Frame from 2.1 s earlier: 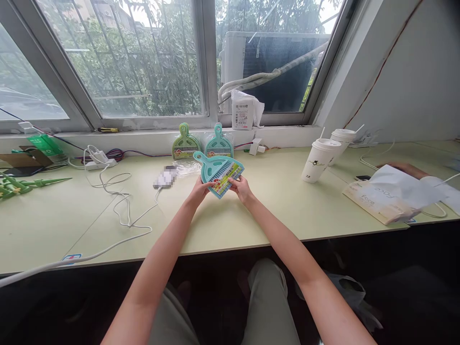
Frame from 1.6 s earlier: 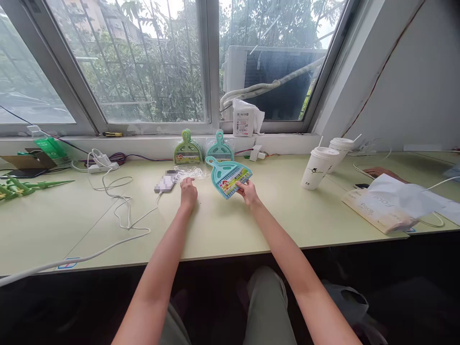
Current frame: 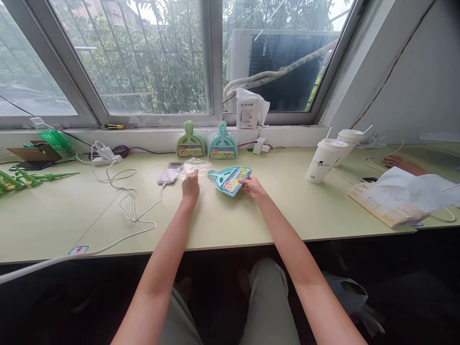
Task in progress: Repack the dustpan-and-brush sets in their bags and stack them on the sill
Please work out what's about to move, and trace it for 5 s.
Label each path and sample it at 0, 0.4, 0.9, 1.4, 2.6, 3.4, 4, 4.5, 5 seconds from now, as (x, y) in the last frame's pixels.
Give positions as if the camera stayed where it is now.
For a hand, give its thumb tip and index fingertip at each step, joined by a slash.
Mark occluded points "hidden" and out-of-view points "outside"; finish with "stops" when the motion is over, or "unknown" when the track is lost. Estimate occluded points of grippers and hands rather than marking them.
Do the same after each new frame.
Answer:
teal dustpan-and-brush set: (230, 179) (224, 180) (226, 170) (229, 165) (223, 167) (219, 172) (219, 172) (227, 167) (228, 166)
clear plastic bag: (192, 171) (205, 169) (205, 153) (217, 150) (218, 158) (215, 165) (215, 165) (223, 162) (223, 162)
left hand: (195, 179)/(200, 171) (207, 179)/(213, 170) (201, 165)/(206, 163) (216, 173)/(222, 170) (222, 174)/(217, 174) (223, 183)/(225, 184) (224, 185)/(225, 186) (226, 185)/(231, 175) (231, 188)/(232, 176)
right hand: (238, 181)/(239, 177) (232, 182)/(234, 179) (234, 175)/(235, 173) (235, 173)/(237, 172) (230, 176)/(234, 172) (227, 178)/(230, 174) (227, 178)/(230, 174) (234, 173)/(237, 171) (235, 173)/(237, 171)

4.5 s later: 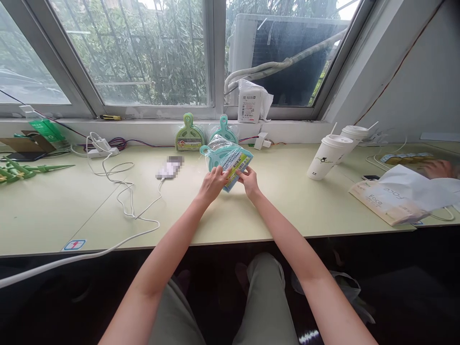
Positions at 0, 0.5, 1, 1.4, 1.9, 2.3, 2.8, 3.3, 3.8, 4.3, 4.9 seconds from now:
clear plastic bag: (224, 156) (225, 156) (226, 155) (226, 155) (227, 154) (233, 155) (228, 157) (229, 158) (221, 160) (223, 166) (231, 164)
left hand: (227, 180)/(231, 170) (232, 183)/(232, 171) (229, 181)/(235, 172) (227, 178)/(231, 174) (218, 164)/(206, 157) (228, 170)/(230, 168) (224, 173)/(219, 166) (226, 175)/(219, 167) (216, 172)/(213, 163) (217, 176)/(218, 171) (222, 177)/(222, 169)
right hand: (235, 168)/(238, 166) (236, 168)/(238, 167) (236, 168)/(239, 166) (236, 167)/(239, 166) (240, 166)/(242, 164) (241, 167)/(244, 164) (236, 170)/(239, 165) (233, 171)/(239, 165) (252, 162)/(249, 161) (241, 167)/(239, 168) (241, 171)/(247, 168)

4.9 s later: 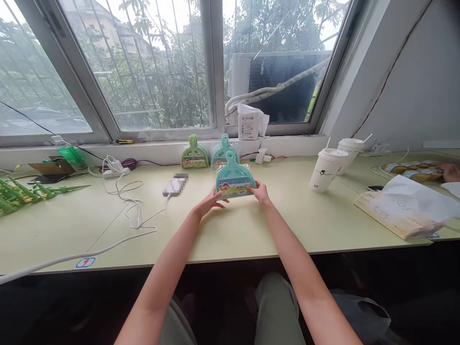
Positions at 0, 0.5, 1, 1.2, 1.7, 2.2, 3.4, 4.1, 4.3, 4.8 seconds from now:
teal dustpan-and-brush set: (234, 178) (226, 179) (215, 171) (205, 165) (190, 159) (190, 160) (191, 157) stops
clear plastic bag: (234, 179) (226, 180) (216, 172) (205, 166) (191, 160) (190, 161) (192, 157) stops
teal dustpan: (224, 153) (224, 153) (224, 153) (224, 153) (224, 153) (224, 153) (224, 153) (224, 156) (224, 156) (217, 175)
teal hand brush: (224, 151) (224, 151) (224, 151) (224, 151) (224, 151) (224, 151) (224, 151) (225, 154) (225, 154) (217, 173)
colourful paper label: hidden hidden hidden hidden (227, 167) (227, 167) (227, 167) (225, 166) (225, 167) (220, 186)
clear plastic bag: (224, 153) (224, 153) (224, 153) (224, 153) (224, 153) (224, 153) (224, 153) (225, 156) (224, 156) (218, 177)
left hand: (225, 192)/(225, 185) (212, 187)/(211, 188) (195, 189)/(196, 186) (195, 193)/(196, 188) (199, 189)/(198, 185) (200, 191)/(200, 186) (196, 190)/(200, 186) (196, 189)/(200, 185) (197, 188)/(200, 185) (204, 179)/(202, 178)
right hand: (244, 186)/(249, 182) (239, 188)/(243, 185) (229, 181)/(230, 176) (217, 174)/(218, 168) (202, 167)/(203, 163) (202, 168)/(206, 157) (203, 167)/(198, 161) (236, 163)/(239, 162) (236, 163)/(238, 162) (233, 175)/(234, 175)

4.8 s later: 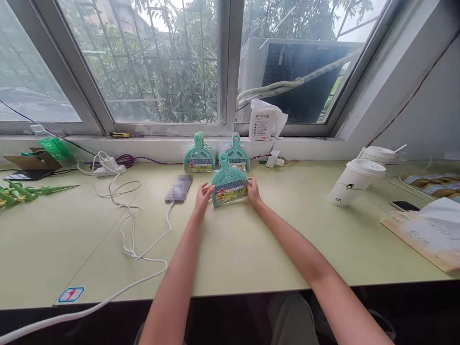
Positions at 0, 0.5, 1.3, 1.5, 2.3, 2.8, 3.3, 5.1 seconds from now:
teal dustpan: (229, 183) (228, 192) (243, 196) (258, 187) (234, 200) (220, 205) (221, 203) hidden
teal hand brush: (229, 180) (227, 188) (240, 194) (255, 184) (232, 197) (218, 201) (219, 199) hidden
colourful paper label: (231, 194) (231, 201) (250, 200) (262, 193) (283, 193) (298, 194) stops
clear plastic bag: (229, 184) (228, 194) (224, 192) (188, 185) (178, 186) stops
bagged teal dustpan-and-brush set: (236, 155) (236, 155) (236, 155) (236, 155) (236, 155) (233, 172) (233, 159) (235, 156)
left hand: (215, 188)/(211, 185) (219, 192)/(217, 189) (212, 194)/(209, 194) (187, 196)/(177, 189) (221, 193)/(219, 198) (208, 194)/(202, 200) (205, 191)/(204, 198) unknown
right hand: (246, 181)/(246, 181) (238, 211)/(240, 217) (257, 198)/(261, 192) (270, 193)/(274, 188) (284, 190)/(275, 195) (238, 192)/(230, 189) (238, 174)/(230, 167) (239, 171)/(235, 173)

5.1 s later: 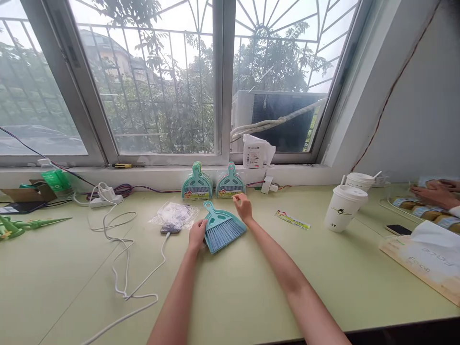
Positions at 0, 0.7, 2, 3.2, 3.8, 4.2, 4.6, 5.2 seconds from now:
teal dustpan: hidden (236, 252) (225, 238) (258, 239) (251, 242) (251, 240) (251, 242) (230, 223)
teal hand brush: hidden (232, 237) (271, 234) (254, 233) (248, 235) (248, 234) (248, 238) (228, 220)
colourful paper label: (293, 220) (293, 220) (293, 220) (293, 220) (293, 220) (293, 220) (293, 220) (262, 221)
right hand: (237, 199)/(233, 200) (239, 225)/(239, 230) (262, 226)/(264, 222) (246, 231)/(244, 222) (240, 238)/(238, 226) (241, 239)/(241, 224) (242, 229)/(248, 221) (267, 222)/(265, 221)

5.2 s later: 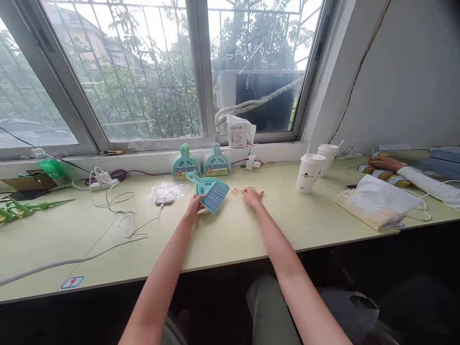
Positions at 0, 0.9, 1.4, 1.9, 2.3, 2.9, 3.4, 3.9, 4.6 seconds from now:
teal dustpan: (212, 192) (212, 191) (216, 194) (212, 189) (211, 189) (212, 188) (212, 188) (213, 189) (219, 186)
colourful paper label: (242, 192) (223, 192) (220, 201) (222, 196) (220, 194) (219, 191) (219, 192) (220, 193) (226, 188)
clear plastic bag: (167, 191) (167, 191) (167, 191) (167, 191) (167, 191) (167, 191) (167, 191) (167, 191) (194, 192)
left hand: (205, 194)/(205, 193) (207, 195)/(206, 191) (214, 196)/(214, 193) (216, 201)/(212, 189) (215, 200)/(210, 188) (213, 199)/(209, 188) (214, 200)/(211, 189) (212, 197)/(210, 188) (198, 203)/(204, 197)
right hand: (246, 191)/(244, 191) (225, 188)/(226, 182) (220, 196)/(226, 188) unknown

